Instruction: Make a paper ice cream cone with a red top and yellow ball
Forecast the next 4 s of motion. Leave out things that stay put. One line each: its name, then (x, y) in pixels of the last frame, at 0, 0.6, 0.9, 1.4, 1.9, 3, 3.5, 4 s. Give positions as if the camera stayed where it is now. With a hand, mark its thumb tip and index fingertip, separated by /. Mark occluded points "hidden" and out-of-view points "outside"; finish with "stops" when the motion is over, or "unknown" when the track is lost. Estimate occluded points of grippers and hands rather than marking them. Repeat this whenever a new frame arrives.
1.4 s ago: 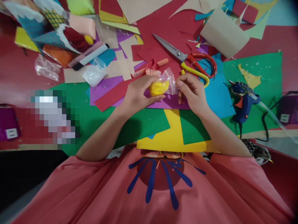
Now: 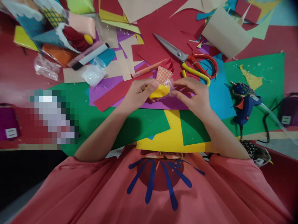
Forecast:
plastic bag of yellow clay: (161, 91) (160, 95) (161, 96) (160, 95) (156, 87) (115, 63) stops
small yellow clay ball: hidden hidden hidden (173, 93) (235, 52) (173, 87) (164, 97) (168, 98)
left hand: (163, 82)/(162, 92) (168, 93)/(162, 88) (170, 94)/(160, 87) (168, 90)/(159, 87) (158, 83)/(153, 79) (170, 103)/(174, 75) (169, 101)/(176, 92) (171, 106)/(178, 90)
right hand: (170, 93)/(169, 86) (165, 101)/(164, 89) (164, 102)/(164, 90) (168, 97)/(167, 93) (234, 50)/(229, 51) (172, 81)/(170, 89) (166, 95)/(162, 97) (167, 98)/(165, 101)

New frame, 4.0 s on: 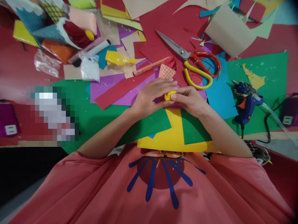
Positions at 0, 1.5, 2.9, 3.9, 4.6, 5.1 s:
small yellow clay ball: (170, 96) (170, 94) (171, 93) (171, 98) (172, 93) (170, 88)
left hand: (173, 104)/(181, 88) (173, 103)/(180, 89) (179, 93)/(166, 103) (175, 96)/(161, 102) (177, 99)/(163, 99) (158, 71)/(176, 88)
right hand: (169, 96)/(167, 99) (173, 87)/(171, 101) (171, 97)/(166, 90) (166, 104)/(173, 100) (173, 95)/(170, 91) (173, 91)/(165, 84)

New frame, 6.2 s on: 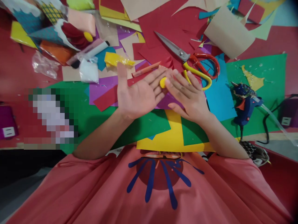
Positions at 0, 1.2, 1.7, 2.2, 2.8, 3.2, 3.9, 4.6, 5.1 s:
small yellow clay ball: (163, 83) (166, 89) (161, 90) (160, 97) (174, 96) (172, 98) (172, 99) (172, 101) (174, 105)
left hand: (126, 61)/(168, 71) (143, 63)/(174, 76) (139, 60)/(170, 73) (142, 62)/(171, 76) (167, 86)/(176, 94) (172, 95)/(173, 99) (169, 95)/(175, 99) (173, 98)/(173, 102) (175, 113)/(179, 97)
right hand: (166, 109)/(155, 85) (166, 111)/(155, 82) (165, 115)/(153, 88) (167, 115)/(154, 94) (170, 102)/(160, 81) (170, 102)/(161, 86) (169, 104)/(165, 94) (169, 106)/(165, 94) (171, 110)/(169, 103)

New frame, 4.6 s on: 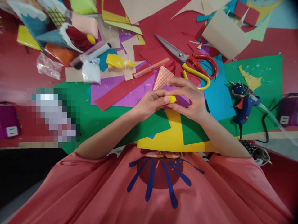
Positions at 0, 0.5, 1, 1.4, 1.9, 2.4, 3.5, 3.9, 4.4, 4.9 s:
small yellow clay ball: (171, 100) (174, 103) (171, 102) (172, 103) (173, 102) (171, 103) (169, 99) (168, 99) (171, 100) (192, 83)
left hand: (172, 97)/(172, 102) (174, 111)/(178, 96) (175, 107)/(177, 95) (173, 108)/(176, 96) (174, 110)/(176, 93) (173, 109)/(179, 93) (173, 105)/(175, 94) (174, 106)/(173, 95) (175, 110)/(174, 95) (165, 91)/(162, 70)
right hand: (168, 105)/(164, 93) (170, 108)/(168, 102) (170, 106)/(166, 106) (171, 106)/(166, 101) (173, 108)/(166, 105) (173, 104)/(165, 108) (171, 99)/(165, 101) (171, 99)/(165, 102) (171, 100)/(167, 99) (194, 65)/(180, 86)

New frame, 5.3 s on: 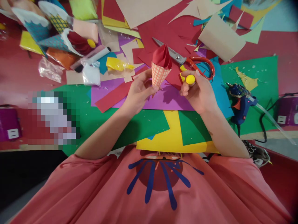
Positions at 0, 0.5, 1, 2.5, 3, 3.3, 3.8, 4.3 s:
paper ice cream cone with red top: (160, 69) (165, 93) (170, 105) stops
small yellow clay ball: (190, 80) (192, 72) (188, 76) (179, 83) (179, 85) stops
left hand: (159, 86)/(159, 70) (169, 105)/(170, 97) (177, 116)/(177, 110) (179, 115)/(177, 110) stops
right hand: (193, 66)/(182, 74) (191, 70)/(189, 67) (191, 73)/(186, 70) (185, 81)/(175, 80) (181, 82)/(175, 81) (180, 81)/(176, 83) (179, 82)/(176, 85) (188, 77)/(175, 81)

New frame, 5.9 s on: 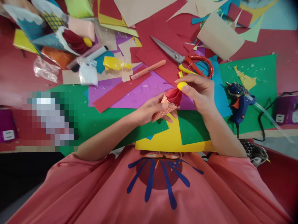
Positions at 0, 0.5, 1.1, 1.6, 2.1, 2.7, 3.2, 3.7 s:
paper ice cream cone with red top: (168, 105) (167, 103) (167, 100) (168, 101) (166, 97) (166, 94) (164, 97) (159, 104)
small yellow clay ball: (182, 86) (179, 88) (181, 86) (184, 89) (175, 78) (170, 72) (166, 76) (160, 83)
left hand: (170, 104)/(177, 98) (176, 114)/(168, 94) (170, 108)/(170, 89) (170, 109)/(170, 90) (172, 112)/(164, 85) (167, 99)/(161, 77) (167, 102)/(166, 71) (153, 82)/(159, 75)
right hand: (182, 86)/(173, 82) (177, 87)/(172, 86) (183, 86)/(174, 73) (184, 96)/(176, 74) (175, 96)/(171, 79) (170, 89)/(170, 76) (168, 93)/(165, 74) (163, 100)/(162, 81)

